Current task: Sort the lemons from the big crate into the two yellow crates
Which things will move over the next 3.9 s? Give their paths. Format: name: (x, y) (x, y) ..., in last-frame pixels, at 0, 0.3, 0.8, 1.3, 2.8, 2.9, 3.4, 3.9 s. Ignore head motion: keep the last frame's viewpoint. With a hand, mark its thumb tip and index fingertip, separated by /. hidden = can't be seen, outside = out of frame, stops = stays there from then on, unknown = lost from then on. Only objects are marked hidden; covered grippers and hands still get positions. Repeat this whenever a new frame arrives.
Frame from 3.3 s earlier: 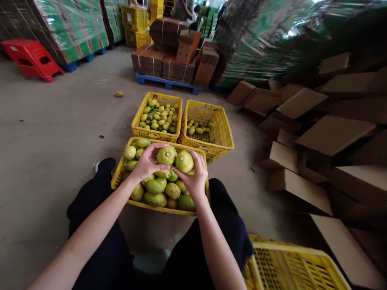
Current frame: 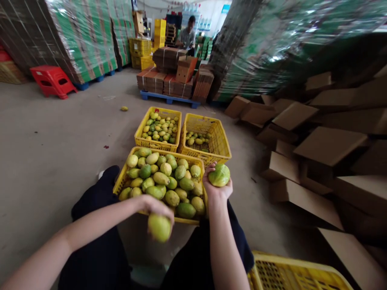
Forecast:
ridged green lemon: (220, 175) (212, 172) (182, 177) (189, 142) hidden hidden hidden hidden
oval green lemon: (161, 178) (161, 178) (161, 178) (161, 178) (161, 178) (160, 171) (137, 147) (138, 150)
left hand: (167, 183)/(177, 184) (155, 152)/(161, 157) (164, 165)/(167, 167) (146, 170)/(145, 166) unknown
right hand: (226, 173)/(222, 164) (218, 170)/(215, 162) (185, 168)/(180, 167) (192, 141)/(188, 144) (158, 176)/(164, 175) (157, 172)/(164, 172) (158, 179)/(162, 178) (153, 199)/(156, 189)

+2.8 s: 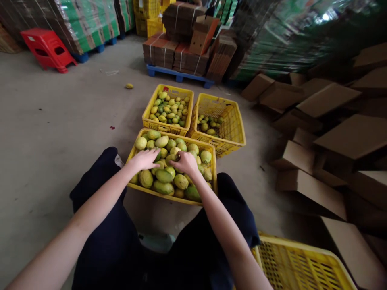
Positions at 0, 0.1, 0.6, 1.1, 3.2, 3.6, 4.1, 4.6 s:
oval green lemon: (171, 160) (171, 156) (148, 130) (149, 134) (170, 151) (168, 146) (180, 148) (162, 142)
long green and yellow lemon: (164, 176) (164, 176) (164, 176) (164, 176) (191, 160) (194, 160) (175, 159) (189, 160)
right hand: (168, 161)/(175, 160) (168, 157)/(176, 157) (169, 165)/(173, 164) (163, 182)/(166, 174) (198, 146)/(187, 150) (200, 146)/(187, 152) (161, 163)/(174, 146) (176, 162)/(187, 150)

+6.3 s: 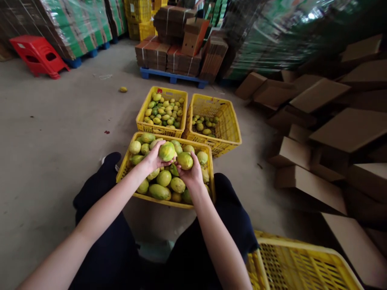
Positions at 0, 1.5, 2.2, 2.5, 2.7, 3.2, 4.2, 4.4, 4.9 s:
oval green lemon: (167, 151) (170, 143) (166, 150) (168, 151) (170, 151) (166, 151) (162, 150) (160, 150) (162, 154)
long green and yellow lemon: (185, 160) (189, 149) (181, 157) (181, 160) (185, 161) (190, 156) (193, 161) stops
left hand: (164, 141)/(176, 149) (173, 151)/(165, 135) (170, 144)/(169, 143) (174, 148)/(172, 145) (170, 144)/(170, 144) (173, 153)/(170, 143) (161, 136)/(171, 140) (157, 139)/(164, 135) (162, 141)/(165, 137)
right hand: (188, 150)/(181, 154) (180, 156)/(195, 144) (182, 153)/(182, 152) (182, 153)/(181, 152) (189, 150)/(184, 152) (188, 152)/(193, 148) (200, 151)/(188, 146) (197, 151)/(189, 145) (198, 150)/(193, 145)

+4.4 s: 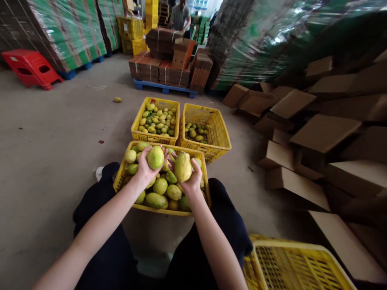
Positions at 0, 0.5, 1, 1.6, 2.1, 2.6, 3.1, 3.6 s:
oval green lemon: (155, 158) (158, 162) (161, 164) (161, 156) (165, 149) (170, 156) (165, 156) (167, 167)
long green and yellow lemon: (183, 167) (185, 167) (186, 168) (185, 162) (189, 156) (188, 158) (189, 162) (197, 164)
left hand: (152, 147)/(159, 144) (157, 150)/(160, 146) (160, 153)/(163, 148) (158, 153)/(161, 147) (171, 154)/(160, 138) (177, 165)/(171, 152) (162, 149)/(169, 144) (167, 159)/(177, 164)
right hand: (190, 158)/(182, 153) (191, 157)/(187, 153) (195, 155)/(188, 151) (192, 155)/(181, 157) (180, 163)/(195, 150) (179, 165)/(193, 152) (196, 156)/(189, 150) (207, 154)/(198, 150)

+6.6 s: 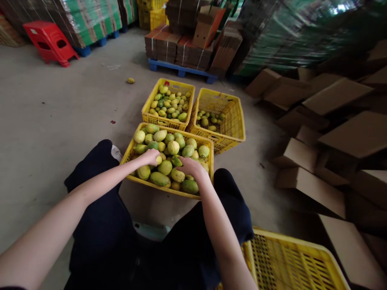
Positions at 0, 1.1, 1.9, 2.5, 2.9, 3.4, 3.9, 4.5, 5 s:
large green lemon: (177, 162) (216, 152) (223, 145) (214, 145) (213, 146) (226, 147) (195, 148) (191, 148) (190, 148)
round yellow lemon: (178, 174) (178, 174) (178, 174) (178, 174) (183, 174) (171, 134) (171, 136) (175, 140) (175, 140)
left hand: (160, 166)/(163, 161) (155, 155)/(157, 143) (170, 149)/(176, 134) (173, 182)/(183, 177) (179, 180)/(186, 173) (173, 115)/(185, 130) (171, 121)/(178, 128) (179, 131)/(183, 138) (179, 131)/(184, 139)
right hand: (169, 171)/(180, 161) (228, 140)/(215, 139) (237, 131)/(223, 132) (224, 130)/(211, 134) (222, 130)/(209, 134) (241, 134)/(228, 134) (204, 133)/(193, 138) (197, 137)/(188, 141) (195, 139)/(188, 141)

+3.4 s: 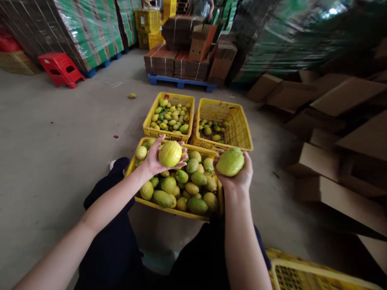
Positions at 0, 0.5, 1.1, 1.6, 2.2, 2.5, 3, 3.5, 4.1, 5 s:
large green lemon: (230, 163) (196, 167) (192, 167) (191, 168) (194, 167) (192, 167) (190, 167) (190, 168) (192, 167) (198, 161)
round yellow lemon: (170, 154) (170, 157) (174, 162) (174, 162) (174, 163) (174, 162) (173, 161) (174, 161) (173, 160) (172, 147)
left hand: (171, 134)/(185, 146) (169, 140)/(177, 147) (178, 151)/(183, 158) (178, 152)/(184, 159) (177, 152)/(182, 158) (174, 149)/(181, 154) (174, 148)/(180, 154) (173, 150)/(182, 154) (171, 147)/(178, 153) (167, 144)/(178, 144)
right hand: (245, 149)/(232, 149) (205, 151)/(194, 155) (198, 157)/(189, 160) (196, 158)/(188, 159) (187, 162)/(187, 160) (189, 160)/(187, 159) (191, 158)/(186, 159) (192, 158)/(187, 159) (194, 157)/(188, 158) (202, 151)/(197, 154)

